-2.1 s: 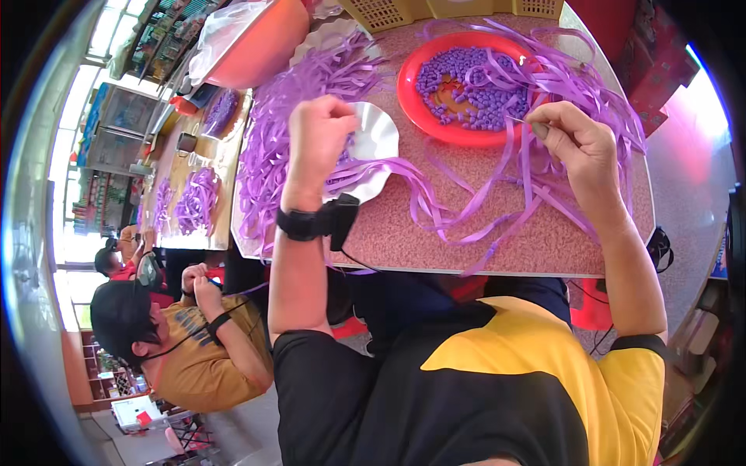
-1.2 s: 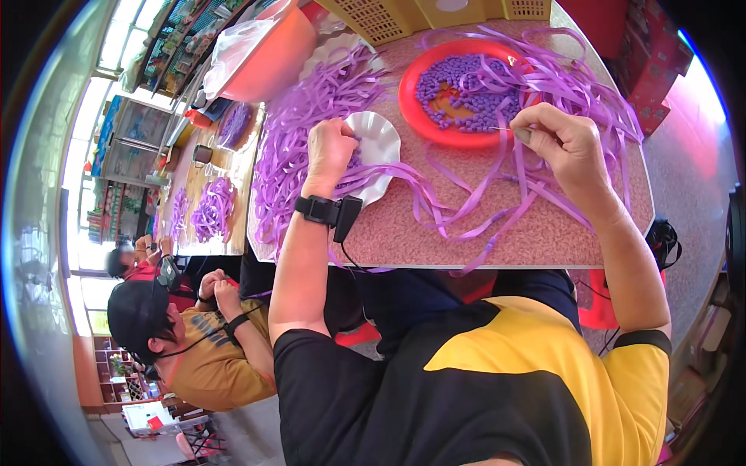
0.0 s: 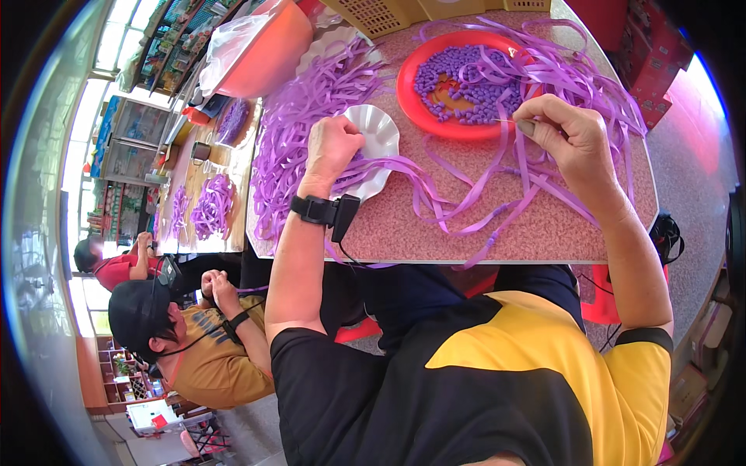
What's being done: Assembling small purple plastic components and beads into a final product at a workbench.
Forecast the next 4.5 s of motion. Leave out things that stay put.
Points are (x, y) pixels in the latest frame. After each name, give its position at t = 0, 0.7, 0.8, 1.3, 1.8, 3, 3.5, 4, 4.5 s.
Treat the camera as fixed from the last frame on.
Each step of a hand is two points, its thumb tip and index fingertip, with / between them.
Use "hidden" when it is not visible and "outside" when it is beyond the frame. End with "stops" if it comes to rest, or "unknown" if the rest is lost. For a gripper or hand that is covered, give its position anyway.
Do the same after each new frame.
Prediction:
beaded purple ribbon piece: (450, 213) (450, 213) (450, 213) (450, 213) (450, 213) (479, 182) (485, 182) (497, 174) (498, 186)
small purple bead: hidden (416, 115) (441, 107) (485, 102) (499, 109) hidden hidden hidden hidden
left hand: (356, 138)/(354, 134) (403, 112)/(414, 101) (430, 108)/(443, 98) (471, 102)/(483, 95) (485, 107)/(492, 100) (473, 92)/(480, 86) (455, 99)/(466, 97) (452, 92)/(464, 88) (469, 108)/(480, 105)
right hand: (527, 125)/(523, 119) (528, 127)/(515, 120) (526, 125)/(513, 118) (531, 113)/(523, 105) (530, 117)/(522, 107) (523, 102)/(515, 103) (496, 157)/(491, 155) (525, 131)/(519, 123) (531, 107)/(517, 94)

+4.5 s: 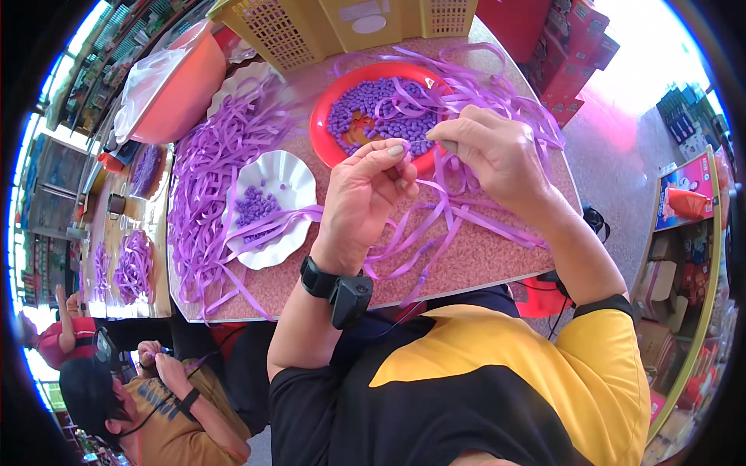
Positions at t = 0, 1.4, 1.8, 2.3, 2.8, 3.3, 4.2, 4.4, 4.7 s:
thin metal needle: hidden hidden hidden (428, 161) (433, 164) (441, 146) (507, 88) (519, 78) (536, 64)
beaded purple ribbon piece: (420, 219) (419, 226) (421, 225) (420, 222) (412, 230) (402, 227) (424, 230) (412, 225) (408, 214)
left hand: (389, 149)/(401, 145) (404, 162)/(407, 161) (402, 163)/(404, 162) (409, 161)/(409, 161) (420, 166)/(417, 164) (395, 144)/(394, 144) (438, 170)/(431, 164) (416, 159)/(410, 158) (383, 145)/(381, 143)
right hand: (453, 142)/(439, 131) (459, 149)/(447, 136) (460, 150)/(454, 139) (452, 164)/(444, 155) (461, 159)/(451, 153) (476, 141)/(463, 135) (460, 159)/(454, 152) (478, 141)/(469, 134) (545, 85)/(538, 76)

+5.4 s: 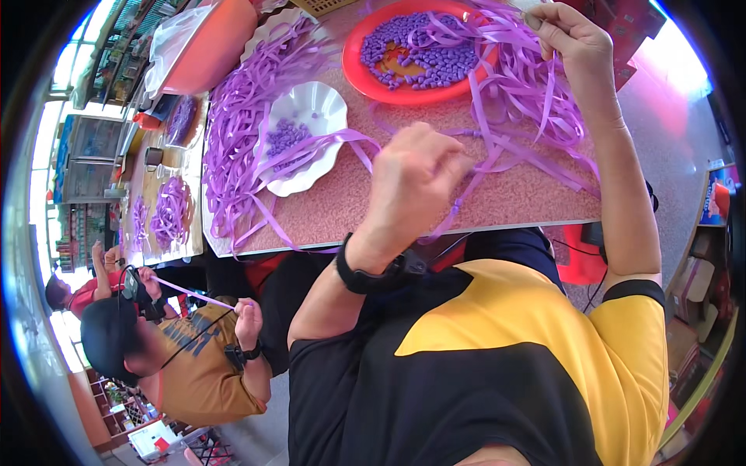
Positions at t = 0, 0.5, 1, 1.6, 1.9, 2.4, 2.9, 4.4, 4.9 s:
thin metal needle: (516, 13) (496, 31) (495, 30) (473, 78) (459, 107) (433, 162) (437, 100) (419, 94) (420, 84)
beaded purple ribbon piece: (466, 178) (419, 176) (417, 173) (393, 167) (386, 174) (375, 162) (398, 168) (412, 171) (412, 171)
left hand: (458, 164)/(451, 155) (363, 116)/(355, 115) (345, 94)/(347, 98) (325, 65)/(353, 59) (318, 100)/(333, 92) (248, 131)/(250, 120) (312, 113)/(310, 110) (402, 98)/(402, 84) (297, 113)/(298, 109)
right hand: (540, 27)/(531, 22) (520, 37)/(513, 35) (516, 41)/(509, 38) (472, 136)/(469, 132) (428, 178)/(427, 168) (456, 156)/(455, 150) (472, 98)/(470, 90) (447, 95)/(431, 86) (451, 90)/(441, 83)

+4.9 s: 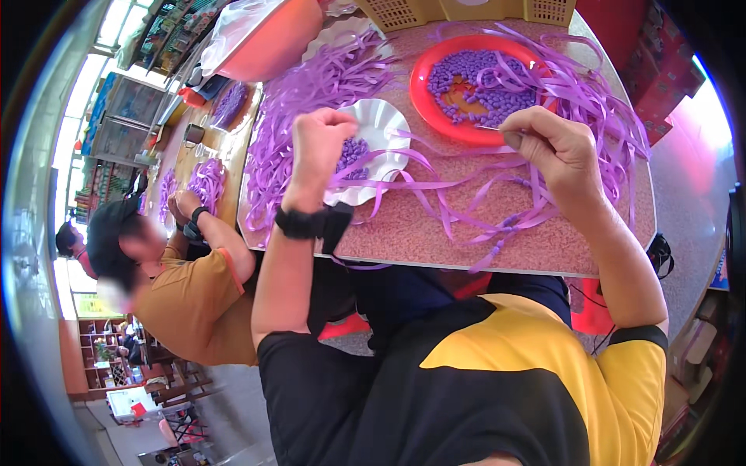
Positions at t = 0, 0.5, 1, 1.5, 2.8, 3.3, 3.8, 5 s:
thin metal needle: (488, 128) (485, 130) (472, 126) (488, 127) (486, 118) (484, 127) (488, 108) hidden
beaded purple ribbon piece: (455, 207) (455, 207) (455, 207) (455, 207) (457, 206) (486, 196) (495, 181) (484, 181)
small purple bead: hidden hidden (442, 113) (471, 122) hidden hidden hidden hidden
left hand: (359, 125)/(360, 121) (359, 124)/(352, 123) (425, 114)/(438, 108) (455, 125)/(463, 114) (419, 135)/(423, 138) (466, 147)/(470, 147) (470, 127)/(477, 137) (494, 135)/(495, 125)
right hand: (515, 140)/(507, 132) (513, 137)/(506, 132) (513, 137)/(489, 125) (514, 134)/(494, 121) (505, 129)/(491, 117) (501, 138)/(494, 146) (506, 121)/(494, 122) (502, 127)/(496, 141)

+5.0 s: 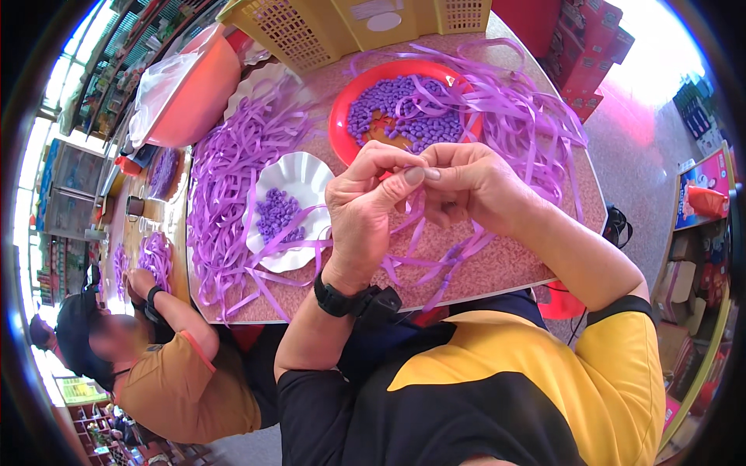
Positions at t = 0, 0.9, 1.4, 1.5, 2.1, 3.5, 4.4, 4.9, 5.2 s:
thin metal needle: hidden hidden (415, 155) (418, 151) (420, 160) (427, 169) (432, 166) hidden hidden
left hand: (419, 175)/(420, 163) (408, 171)/(422, 155) (385, 167)/(396, 161) (383, 163)/(395, 159) (395, 169)/(406, 165) (405, 176)/(413, 174) (410, 170)/(409, 170) (431, 177)/(421, 157) (424, 172)/(415, 164)
right hand: (427, 163)/(423, 178) (432, 161)/(422, 175) (428, 158)/(421, 166) (435, 151)/(428, 158) (447, 158)/(436, 151) (457, 160)/(448, 154) (457, 160)/(448, 157) (464, 164)/(443, 162) (457, 152)/(438, 148)

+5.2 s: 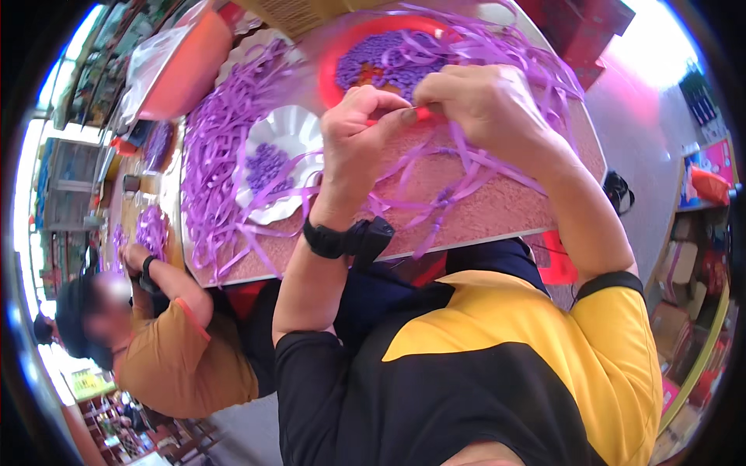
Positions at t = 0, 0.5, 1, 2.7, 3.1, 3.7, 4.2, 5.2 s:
beaded purple ribbon piece: (408, 172) (382, 199) (354, 222) (187, 196) (156, 147) hidden hidden hidden
left hand: (415, 116)/(406, 109) (347, 185)/(343, 183) (239, 227)/(238, 213) (175, 189)/(194, 163) (161, 179)/(161, 169) outside outside outside
right hand: (448, 95)/(429, 91) (472, 82)/(464, 79) (458, 52)/(446, 54) unknown

